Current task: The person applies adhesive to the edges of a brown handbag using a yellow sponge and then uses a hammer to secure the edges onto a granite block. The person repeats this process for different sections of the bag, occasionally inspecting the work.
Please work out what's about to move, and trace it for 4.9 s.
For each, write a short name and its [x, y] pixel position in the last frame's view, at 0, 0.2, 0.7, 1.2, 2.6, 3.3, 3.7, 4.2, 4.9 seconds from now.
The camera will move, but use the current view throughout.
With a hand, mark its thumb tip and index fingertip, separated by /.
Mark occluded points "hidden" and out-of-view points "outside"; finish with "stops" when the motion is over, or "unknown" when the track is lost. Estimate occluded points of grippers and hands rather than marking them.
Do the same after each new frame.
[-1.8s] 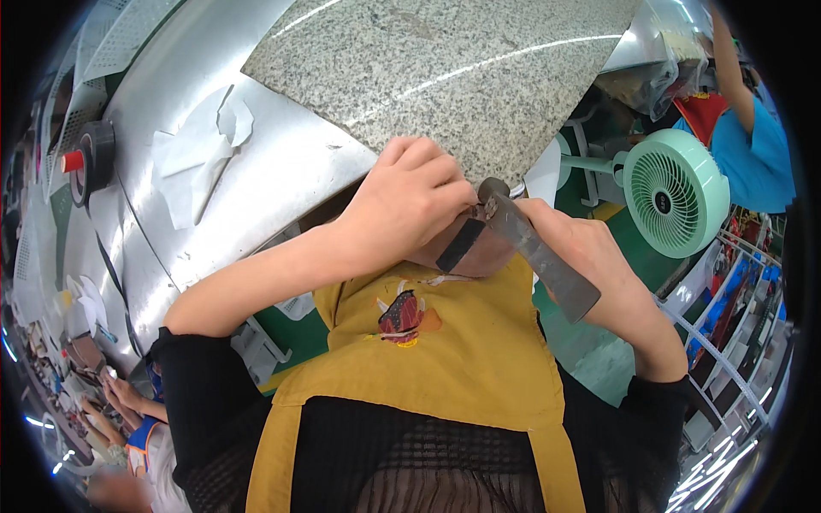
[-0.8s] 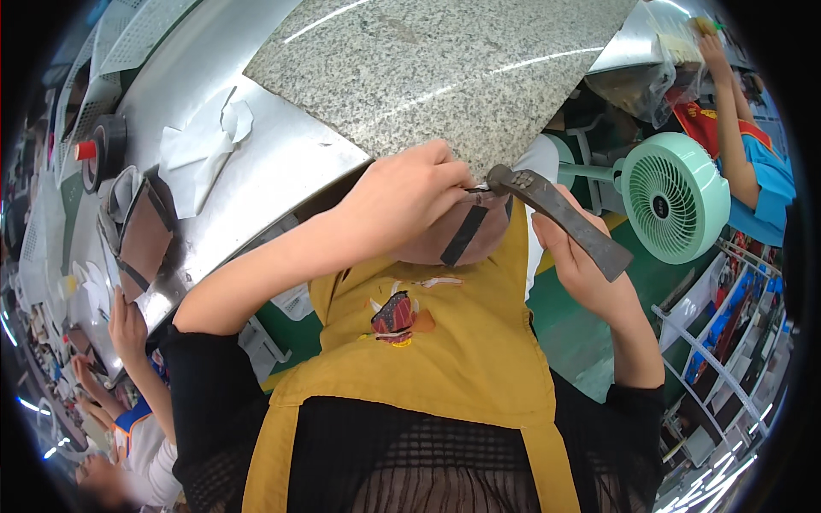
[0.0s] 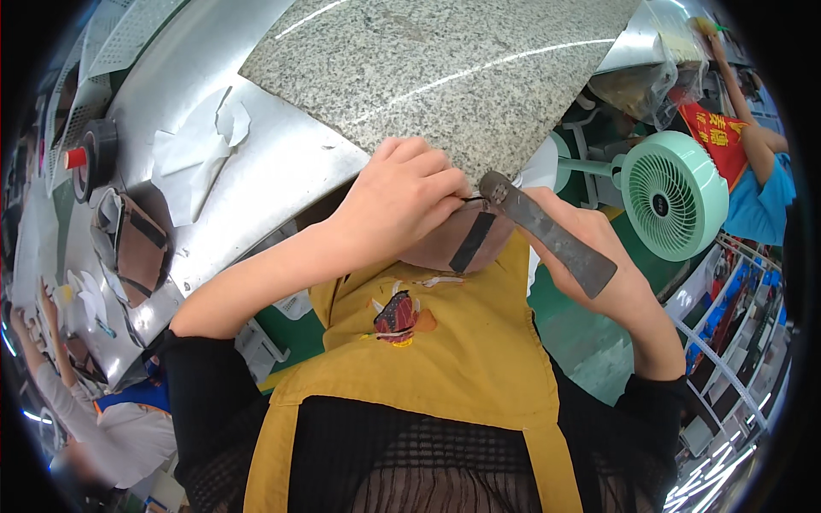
dark metal hammer: [548, 232] [564, 219] [539, 240] [545, 234] [546, 237] [541, 232] [588, 249] [521, 288] [538, 253]
left hand: [445, 207]/[462, 192] [440, 213]/[460, 197] [442, 213]/[456, 200] [437, 211]/[449, 206] [453, 204]/[459, 194] [449, 215]/[452, 210] [462, 206]/[466, 190] [447, 207]/[455, 197] [442, 224]/[459, 210]
right hand: [532, 231]/[518, 204] [538, 228]/[526, 200] [526, 244]/[516, 213] [525, 238]/[510, 208] [532, 240]/[517, 206] [533, 244]/[517, 198] [561, 269]/[547, 224] [509, 285]/[509, 245] [527, 243]/[519, 212]

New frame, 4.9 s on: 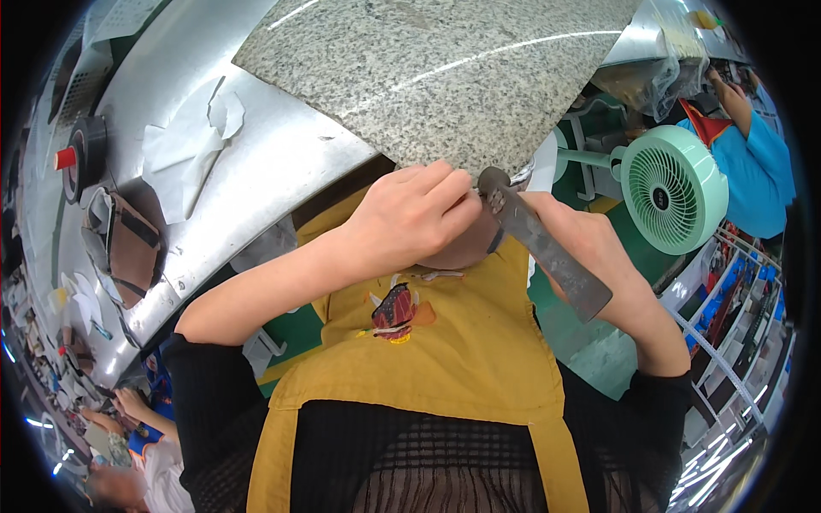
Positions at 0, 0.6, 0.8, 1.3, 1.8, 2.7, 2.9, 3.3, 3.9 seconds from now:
dark metal hammer: [544, 248] [544, 239] [548, 237] [585, 220] [552, 267] [600, 220] [561, 231] [568, 216] [572, 217]
left hand: [443, 217]/[461, 203] [448, 209]/[457, 200] [437, 209]/[456, 196] [443, 219]/[456, 208] [473, 189]/[480, 178] [455, 202]/[472, 191] [446, 200]/[463, 190] [448, 210]/[459, 201] [439, 209]/[455, 201]
right hand: [533, 237]/[524, 205] [535, 231]/[521, 196] [531, 236]/[517, 202] [538, 244]/[526, 203] [542, 272]/[529, 232] [557, 241]/[541, 194] [543, 246]/[530, 199] [545, 232]/[531, 197] [542, 228]/[530, 198]

